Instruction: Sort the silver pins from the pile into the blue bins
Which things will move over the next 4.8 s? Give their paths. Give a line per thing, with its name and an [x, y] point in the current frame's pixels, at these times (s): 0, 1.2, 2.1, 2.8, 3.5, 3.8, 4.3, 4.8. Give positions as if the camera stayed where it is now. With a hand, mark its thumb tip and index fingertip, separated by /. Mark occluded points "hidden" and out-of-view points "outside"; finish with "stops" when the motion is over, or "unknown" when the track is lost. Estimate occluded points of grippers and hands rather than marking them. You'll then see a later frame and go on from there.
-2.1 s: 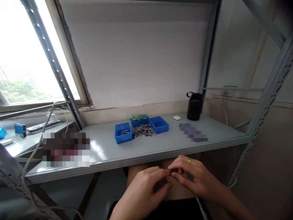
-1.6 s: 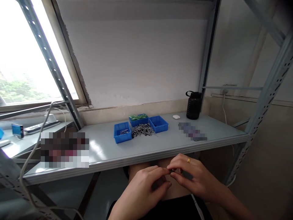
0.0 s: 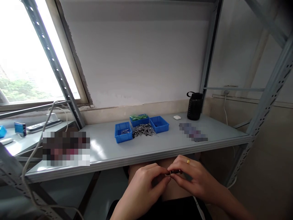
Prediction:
left hand: [168, 178]/[172, 183] [170, 175]/[172, 182] [175, 176]/[178, 178] [174, 173]/[177, 175] [173, 172]/[175, 173] stops
right hand: [174, 176]/[169, 175] [174, 176]/[169, 176] [175, 176]/[170, 176] [176, 176]/[169, 173] [179, 172]/[174, 170] [180, 170]/[175, 169] [181, 171]/[175, 169] [179, 173]/[174, 169]

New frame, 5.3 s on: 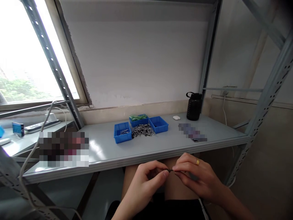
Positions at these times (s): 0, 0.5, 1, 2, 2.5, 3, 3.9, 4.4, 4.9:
silver metal pin: [172, 170] [172, 170] [166, 153] hidden hidden hidden hidden hidden hidden
left hand: [169, 173]/[171, 174] [168, 170]/[169, 173] [154, 155]/[157, 155] [147, 138]/[146, 139] stops
right hand: [178, 173]/[173, 173] [178, 172]/[173, 172] [172, 154]/[169, 155] [160, 124]/[160, 121] [150, 140]/[150, 138] [153, 137]/[152, 134] stops

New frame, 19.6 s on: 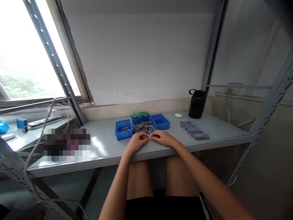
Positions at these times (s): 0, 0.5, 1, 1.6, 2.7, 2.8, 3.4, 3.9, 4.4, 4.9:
left hand: [150, 139]/[149, 139] [149, 138]/[149, 139] [150, 137]/[149, 138] [148, 136]/[147, 138] [149, 136]/[148, 137] [149, 136]/[148, 137] [148, 137]/[145, 136] [147, 137]/[142, 137] [148, 136]/[146, 137] [148, 135]/[147, 136]

